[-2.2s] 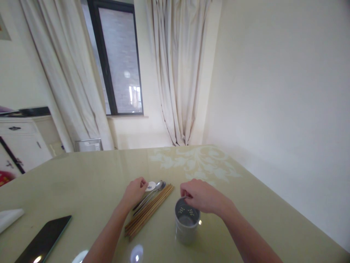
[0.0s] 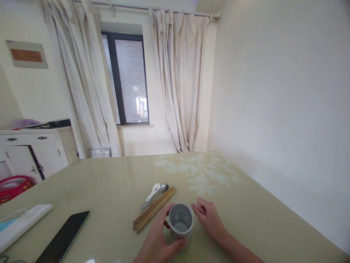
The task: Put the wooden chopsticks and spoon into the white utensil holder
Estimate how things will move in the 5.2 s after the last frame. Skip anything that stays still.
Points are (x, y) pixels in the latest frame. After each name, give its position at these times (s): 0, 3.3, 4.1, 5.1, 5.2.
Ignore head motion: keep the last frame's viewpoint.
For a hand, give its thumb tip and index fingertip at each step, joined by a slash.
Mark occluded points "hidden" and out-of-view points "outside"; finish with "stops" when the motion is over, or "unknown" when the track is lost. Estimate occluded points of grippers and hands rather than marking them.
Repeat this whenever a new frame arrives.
white utensil holder: (180, 225) (187, 232) stops
wooden chopstick: hidden (168, 204) (199, 183) (183, 209) (183, 209)
left hand: (180, 239)/(174, 205) (155, 218)/(158, 220) (166, 191)/(165, 197) (178, 183)/(176, 187) (181, 183)/(181, 191)

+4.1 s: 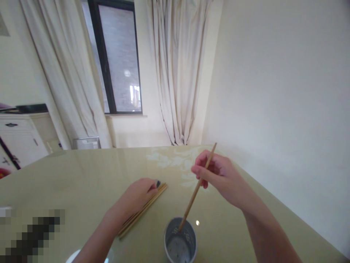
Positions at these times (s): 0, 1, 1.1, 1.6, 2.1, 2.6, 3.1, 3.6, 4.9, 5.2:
wooden chopstick: (198, 187) (176, 216) stops
wooden chopstick: hidden (173, 183) (179, 185) (187, 213) (181, 217) (179, 216) (179, 216) (179, 216) hidden hidden
wooden chopstick: hidden hidden hidden hidden (145, 213) (171, 188) (188, 218) (183, 216) hidden hidden
wooden chopstick: hidden hidden hidden hidden hidden hidden hidden (150, 200) (185, 214) (185, 213)
left hand: (157, 189)/(155, 196) (170, 185)/(168, 189) (174, 185)/(174, 194) (152, 195)/(152, 197) (153, 198)/(151, 202) (172, 182)/(170, 188) (148, 202)/(150, 199) (157, 187)/(153, 192) (153, 199)/(151, 200) (153, 201)/(153, 199)
right hand: (192, 167)/(197, 171) (181, 162)/(176, 159) (187, 160)/(182, 162) (178, 174)/(181, 182) (175, 171)/(177, 183) (191, 161)/(185, 167) (182, 177)/(188, 192) (184, 169)/(188, 185) (180, 182)/(190, 199) (181, 181)/(193, 198)

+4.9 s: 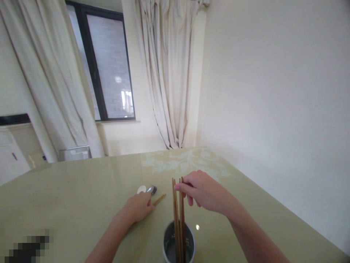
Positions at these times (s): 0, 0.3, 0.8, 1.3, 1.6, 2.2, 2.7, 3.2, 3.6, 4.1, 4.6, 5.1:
white utensil holder: (179, 244) (179, 244) (179, 244) (179, 244) (179, 244) (179, 244) (183, 258) (174, 217) (171, 213) (169, 210) stops
wooden chopstick: hidden (137, 226) (155, 202) (186, 202) (185, 216) hidden hidden hidden hidden hidden hidden hidden
wooden chopstick: hidden (141, 228) (141, 228) (141, 228) (146, 230) (150, 186) (196, 188) (187, 177) (177, 182) stops
left hand: (150, 207)/(149, 208) (151, 208)/(151, 206) (167, 186)/(163, 192) (150, 199)/(149, 202) (152, 208)/(152, 209) (159, 178)/(158, 178) outside (173, 214)/(177, 217) (167, 201)/(166, 205) (140, 205)/(141, 204) (137, 198)/(135, 200) (138, 197)/(138, 201)
right hand: (176, 185)/(187, 201) (178, 184)/(190, 200) (179, 168)/(174, 175) (196, 164)/(197, 175) (182, 182)/(188, 198) (174, 177)/(177, 181) (203, 152)/(203, 162) (188, 155)/(190, 163) (175, 167)/(178, 175) (177, 168)/(180, 177) (177, 167)/(183, 175) (174, 169)/(181, 177)

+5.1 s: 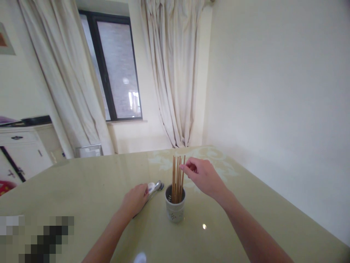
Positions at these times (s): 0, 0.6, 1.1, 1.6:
metal spoon: (152, 193) (152, 194) (162, 177) (179, 185)
left hand: (146, 192)/(146, 195) (150, 194)/(151, 195) (166, 180)/(167, 182) (150, 199)/(150, 200)
right hand: (180, 165)/(187, 174) (176, 169)/(182, 177) (177, 164)/(175, 167) (182, 167)/(183, 173)

